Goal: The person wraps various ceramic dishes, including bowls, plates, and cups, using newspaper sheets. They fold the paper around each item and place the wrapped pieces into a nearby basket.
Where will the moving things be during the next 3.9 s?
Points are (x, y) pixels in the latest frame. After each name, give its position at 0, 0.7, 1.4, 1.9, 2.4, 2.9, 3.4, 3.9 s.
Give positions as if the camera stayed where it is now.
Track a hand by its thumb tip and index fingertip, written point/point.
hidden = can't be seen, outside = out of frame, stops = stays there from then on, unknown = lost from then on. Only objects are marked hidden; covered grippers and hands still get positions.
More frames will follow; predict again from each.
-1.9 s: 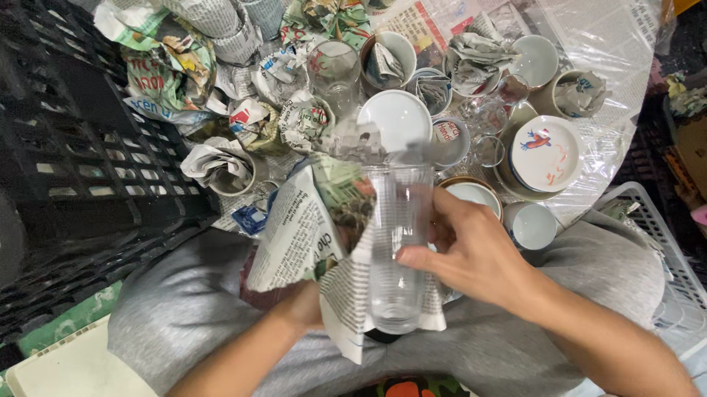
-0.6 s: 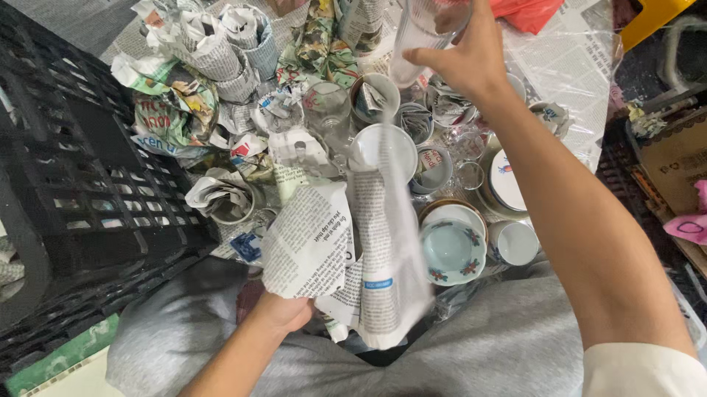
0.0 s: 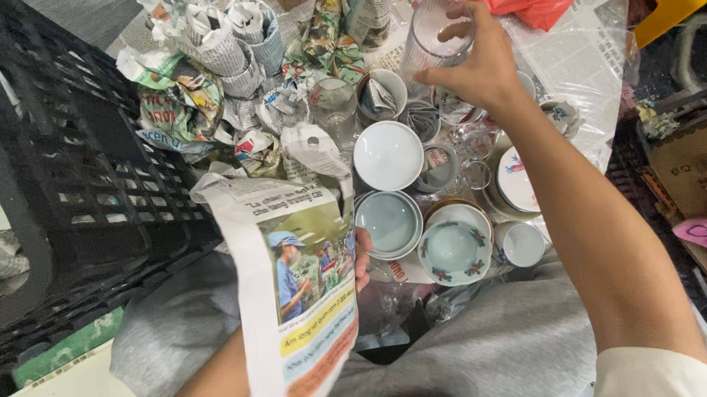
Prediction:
tall ribbed clear glass: (435, 46) (424, 58) stops
newspaper sheet with colour photo and stripes: (298, 270) (368, 257) (361, 242) (378, 242) (377, 232) (375, 271) (377, 285) (395, 302)
left hand: (315, 235)/(364, 244) (363, 301)/(371, 266) (347, 266)/(361, 260) (369, 294)/(373, 257) (359, 290)/(322, 210) (327, 273)/(344, 241) (352, 291)/(360, 264) (360, 300)/(376, 248)
right hand: (421, 79)/(455, 9) (365, 285)/(370, 230) (404, 253)/(414, 219) (393, 307)/(382, 215) (394, 290)/(380, 218) (418, 300)/(401, 255) (410, 278)/(395, 239) (414, 271)/(409, 235)

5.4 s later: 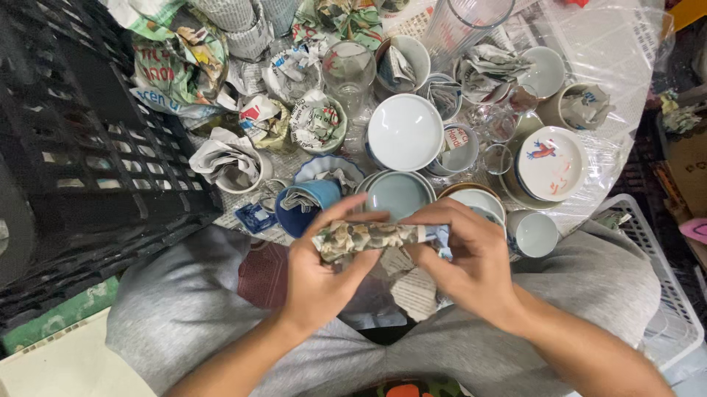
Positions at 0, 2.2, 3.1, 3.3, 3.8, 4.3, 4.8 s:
newspaper sheet with colour photo and stripes: (381, 245) hidden (505, 8) stops
crumpled black-and-white newspaper sheet: (231, 11) (231, 11) outside outside outside outside outside
left hand: (373, 245)/(367, 207) (372, 229)/(386, 200) (292, 166)/(306, 151) (290, 163)/(304, 150) (286, 168)/(301, 149) stops
right hand: (412, 246)/(410, 223) outside (240, 14)/outside (247, 17)/outside outside (240, 12)/outside (242, 20)/outside

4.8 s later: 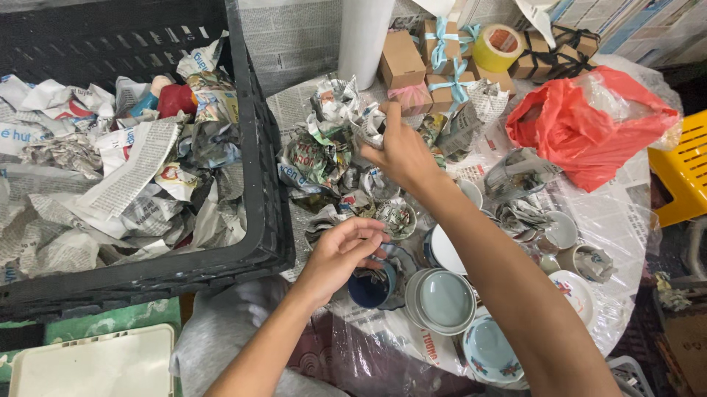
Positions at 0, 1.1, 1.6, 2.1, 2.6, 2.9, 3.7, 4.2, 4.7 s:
crumpled black-and-white newspaper sheet: (370, 126) (464, 283) (465, 275) (451, 286) (441, 285) (441, 288) (453, 298) (452, 299) (457, 294)
left hand: (375, 238)/(384, 229) (453, 322)/(458, 265) (466, 315)/(457, 248) (460, 319)/(448, 254) (446, 300)/(437, 256) (430, 286)/(428, 257) (418, 276)/(429, 267) (435, 307)/(426, 266) (406, 282)/(411, 264)
right hand: (363, 146)/(386, 107) (475, 299)/(503, 249) (471, 303)/(481, 293) (475, 318)/(466, 296) (468, 315)/(458, 300) (476, 313)/(467, 295) (501, 326)/(495, 301) (503, 320)/(496, 302) (529, 316)/(520, 296)

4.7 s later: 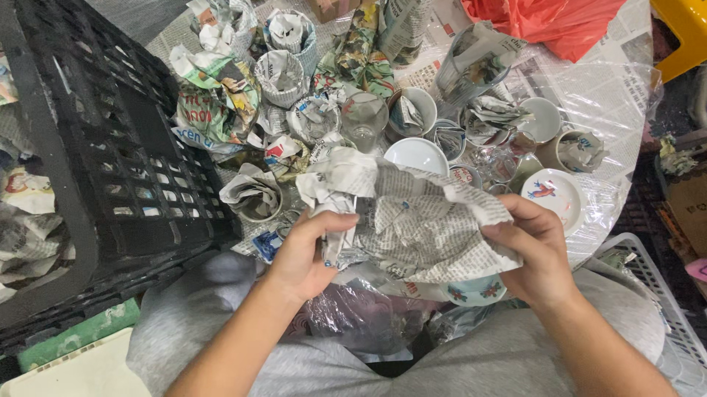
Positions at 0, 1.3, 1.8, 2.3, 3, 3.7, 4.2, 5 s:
crumpled black-and-white newspaper sheet: (409, 221) (413, 188) (389, 191) (402, 198) (409, 224) (416, 334) (416, 342) (414, 342)
small clear footed glass: hidden (357, 203) (384, 223) (417, 226) (516, 181) (587, 126) (576, 128) (543, 123)
left hand: (346, 220)/(354, 197) (337, 209)/(344, 190) (353, 233)/(355, 201) (363, 248)/(370, 211) (357, 234)/(343, 199) (385, 318)/(401, 290) (394, 338)/(406, 305) (392, 335)/(403, 303)
right hand: (492, 228)/(481, 208) (511, 197)/(534, 182) (385, 277)/(410, 223) (414, 254)/(426, 216) (516, 191)/(509, 169) (572, 135)/(617, 111) (568, 129)/(592, 105) (536, 123)/(553, 99)

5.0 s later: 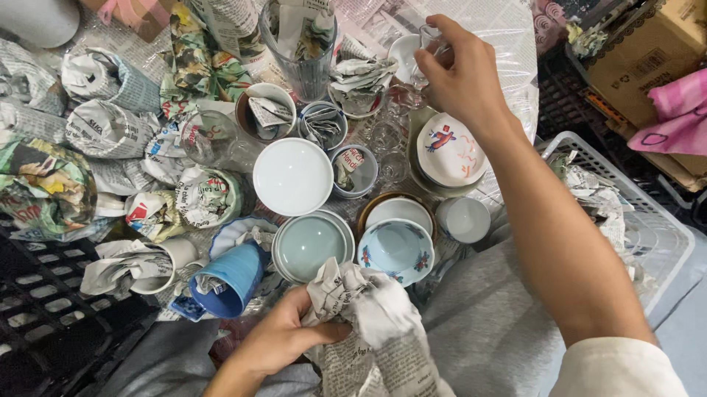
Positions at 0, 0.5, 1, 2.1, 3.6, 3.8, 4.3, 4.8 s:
crumpled black-and-white newspaper sheet: (370, 331) (375, 332) (369, 328) (377, 328) (299, 234) (272, 248) (302, 260) (281, 262)
small clear footed glass: (429, 53) (414, 67) (412, 71) (413, 83) (352, 117) stops
left hand: (343, 334)/(351, 293) (344, 334)/(355, 298) (343, 333)/(355, 295) (333, 319)/(340, 279) (157, 314)/(239, 225) (236, 382)/(199, 231) (287, 319)/(292, 290) (284, 300)/(281, 276)
right hand: (421, 55)/(430, 21) (405, 76)/(414, 40) (412, 47)/(414, 49) (423, 74)/(421, 61) (318, 238)/(320, 204) (312, 240)/(315, 209) (330, 219)/(316, 203) (315, 262)/(283, 233)

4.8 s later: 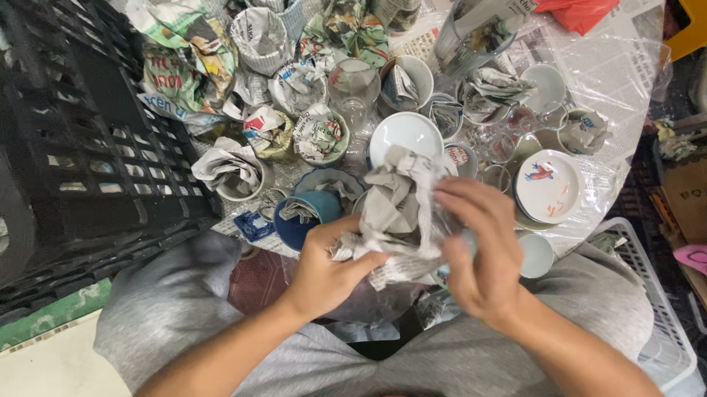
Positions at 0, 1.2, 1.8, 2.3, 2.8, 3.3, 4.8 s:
crumpled black-and-white newspaper sheet: (398, 218) (392, 271) (395, 293) (410, 252) (567, 255) (593, 324) hidden
left hand: (388, 253)/(390, 231) (376, 241)/(385, 200) (400, 273)/(412, 241) (382, 263)/(395, 237) (407, 291)/(424, 264) (398, 329)/(412, 326) (376, 177)/(396, 155)
right hand: (444, 230)/(445, 191) (422, 322)/(404, 289) (411, 298)/(403, 260) (424, 251)/(430, 241) (569, 268)/(568, 246) (593, 354)/(600, 343) unknown

